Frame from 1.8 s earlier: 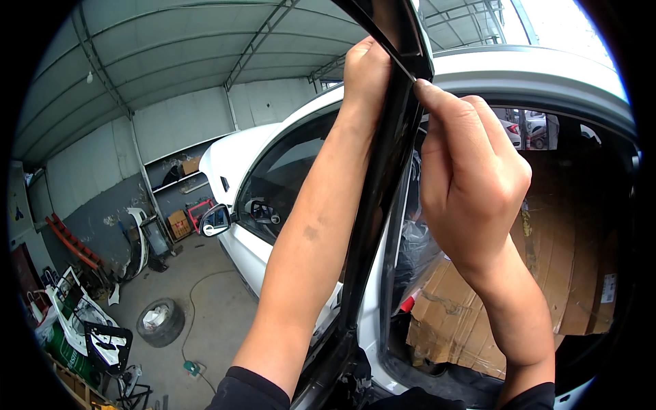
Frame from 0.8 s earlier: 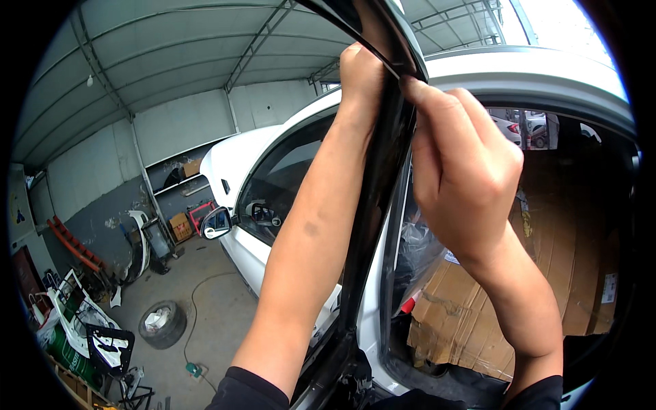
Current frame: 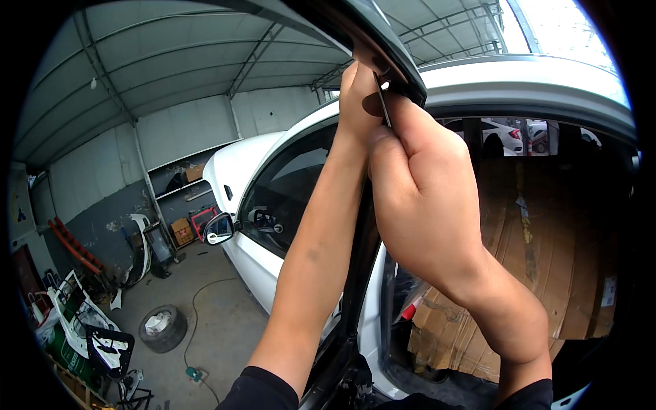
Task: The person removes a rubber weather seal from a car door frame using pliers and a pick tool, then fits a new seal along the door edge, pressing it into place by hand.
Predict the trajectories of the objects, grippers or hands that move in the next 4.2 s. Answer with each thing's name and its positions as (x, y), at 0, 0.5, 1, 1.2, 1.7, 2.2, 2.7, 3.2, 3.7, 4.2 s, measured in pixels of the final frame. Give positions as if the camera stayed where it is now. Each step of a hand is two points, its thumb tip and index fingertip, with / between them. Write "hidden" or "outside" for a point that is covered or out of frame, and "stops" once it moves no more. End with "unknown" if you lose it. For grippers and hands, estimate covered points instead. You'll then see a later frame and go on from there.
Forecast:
thin metal pick tool: (383, 105) (369, 114) (379, 102) (389, 100) (380, 101) (379, 101) (404, 183) (403, 77) (387, 82) (389, 89)
black car door: (359, 261) (357, 263) (352, 281) (357, 271) (355, 272) (355, 276) (398, 201) (385, 201) (380, 202) (351, 262)
left hand: (370, 47)/(404, 59) (385, 74)/(400, 63) (410, 69)/(413, 70) (404, 72)/(415, 67) (404, 75)/(411, 66) (396, 66)/(408, 67) (391, 88)/(397, 74) (337, 117)/(326, 106) (309, 145)/(304, 138) (344, 134)/(331, 109)
right hand: (388, 127)/(367, 106) (356, 127)/(342, 124) (368, 124)/(352, 128) (383, 130)/(370, 135) (367, 129)/(359, 122) (370, 129)/(358, 118) (417, 216)/(408, 204) (394, 81)/(375, 95) (387, 85)/(362, 114) (390, 88)/(359, 115)

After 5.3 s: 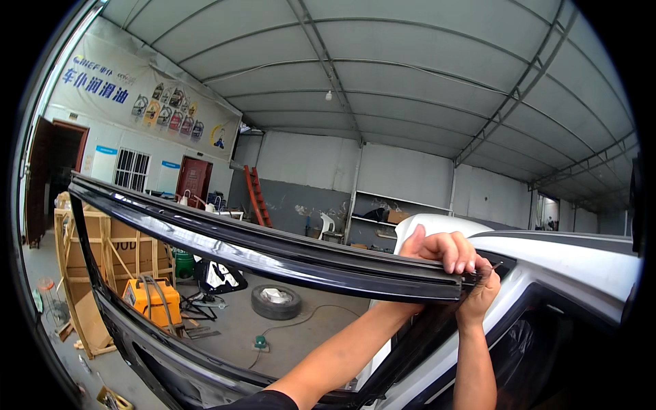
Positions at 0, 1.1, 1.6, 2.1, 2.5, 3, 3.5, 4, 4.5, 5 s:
thin metal pick tool: (496, 266) (503, 261) (504, 257) (504, 261) (504, 259) (507, 260) (504, 260) (506, 263) (493, 268) (363, 250)
black car door: (226, 354) (275, 357) (285, 359) (281, 356) (284, 354) (284, 351) (286, 352) (291, 349) (254, 356) (220, 388)
left hand: (417, 223)/(444, 273) (413, 209)/(442, 267) (409, 207)/(443, 265) (412, 210)/(438, 257) (412, 207)/(439, 262) (405, 206)/(440, 262) (422, 212)/(445, 269) (438, 206)/(448, 264) (398, 270)/(424, 263) (237, 363)/(233, 360)
right hand: (488, 263)/(466, 270) (484, 259)/(465, 272) (486, 256)/(465, 270) (485, 256)/(468, 273) (485, 257)/(463, 267) (488, 257)/(464, 267) (486, 256)/(466, 272) (487, 255)/(470, 273) (479, 260)/(453, 264) (512, 269)/(493, 260)

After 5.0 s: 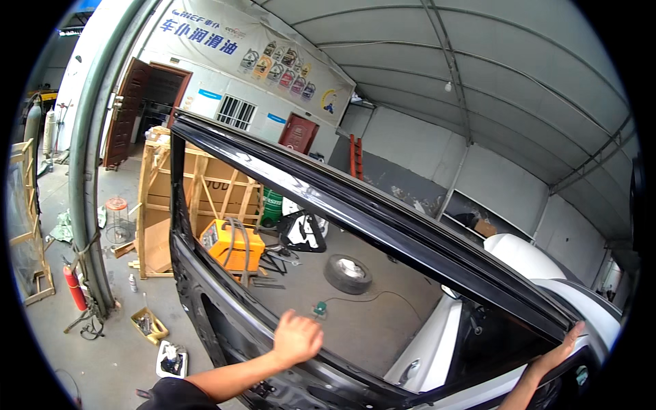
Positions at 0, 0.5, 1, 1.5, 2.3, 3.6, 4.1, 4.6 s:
thin metal pick tool: (521, 277) (372, 184) (237, 119) (243, 125) (222, 114) (212, 110) (229, 110) (242, 117)
black car door: (302, 359) (260, 327) (163, 256) (183, 261) (171, 250) (184, 254) (170, 232) (169, 226)
left hand: (323, 336)/(320, 332) (326, 347)/(319, 344) (179, 220)/(181, 218) (204, 112)/(214, 130) (216, 114)/(221, 128) (213, 113)/(225, 119) stops
right hand: (582, 327)/(572, 313) (423, 188)/(434, 186) (226, 123)/(243, 122) (235, 124)/(255, 127) (216, 114)/(230, 117) (208, 115)/(228, 124) (217, 112)/(235, 130) (228, 117)/(250, 135)

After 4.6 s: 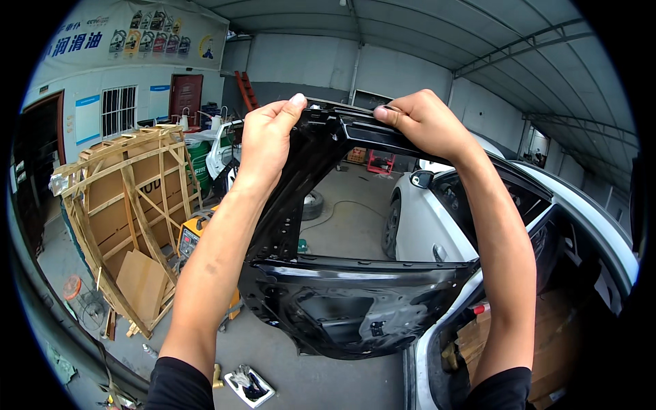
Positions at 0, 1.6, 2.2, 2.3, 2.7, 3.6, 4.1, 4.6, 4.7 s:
thin metal pick tool: (391, 108) (391, 116) (390, 118) (390, 116) (407, 118) (420, 132) stops
black car door: (359, 272) (361, 274) (351, 274) (348, 271) (341, 273) (360, 273) stops
left hand: (301, 94)/(311, 106) (306, 95)/(312, 108) (309, 90)/(315, 113) (308, 91)/(313, 117) (316, 93)/(321, 113) (306, 91)/(308, 119) stops
right hand: (372, 108)/(398, 127) (403, 128)/(422, 143) (418, 135)/(424, 134) (421, 133)/(425, 132) (428, 131)/(432, 131) (432, 167)/(429, 138) (424, 168)/(428, 139) stops

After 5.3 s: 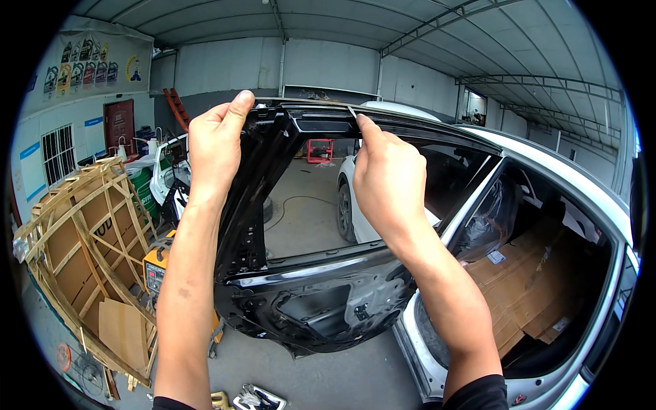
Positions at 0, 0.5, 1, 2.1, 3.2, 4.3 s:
thin metal pick tool: (353, 113) (352, 111) (354, 112) (366, 197) hidden (273, 130)
black car door: (330, 264) (334, 268) (335, 268) (328, 267) (355, 243) (288, 263)
left hand: (248, 89)/(251, 122) (250, 89)/(247, 129) (252, 88)/(246, 132) (249, 88)/(258, 110) (196, 90)/(192, 98) (210, 74)/(208, 83)
right hand: (371, 144)/(365, 121) (363, 150)/(364, 120) (356, 145)/(363, 122) (368, 213)/(364, 205) (280, 122)/(270, 111) (278, 152)/(263, 169)

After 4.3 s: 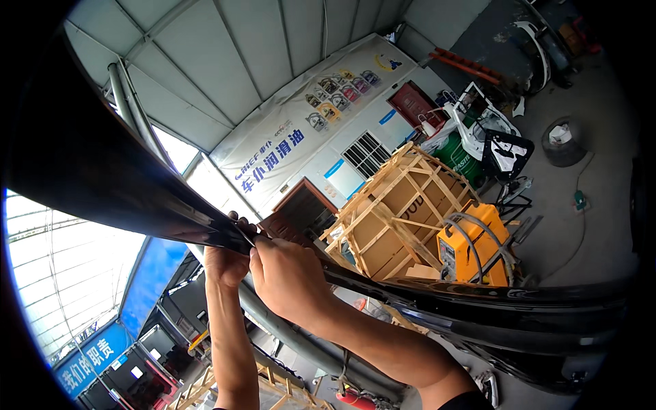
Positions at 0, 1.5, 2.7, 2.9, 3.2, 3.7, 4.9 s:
thin metal pick tool: (246, 238) (230, 238) (239, 235) (245, 234) (238, 234) (277, 253) (195, 222)
black car door: (451, 302) (388, 272) (394, 284) (408, 291) (436, 305) (460, 314) (318, 365)
left hand: (221, 223)/(232, 218) (214, 225)/(230, 222) (219, 225)/(232, 221) (221, 224)/(233, 219) (221, 212)/(235, 223) (226, 221)/(239, 225) (232, 195)/(280, 194)
right hand: (255, 251)/(265, 260) (247, 268)/(239, 232) (253, 247)/(238, 228) (253, 246)/(239, 227) (249, 245)/(241, 228) (289, 272)/(282, 254) (190, 275)/(180, 237)

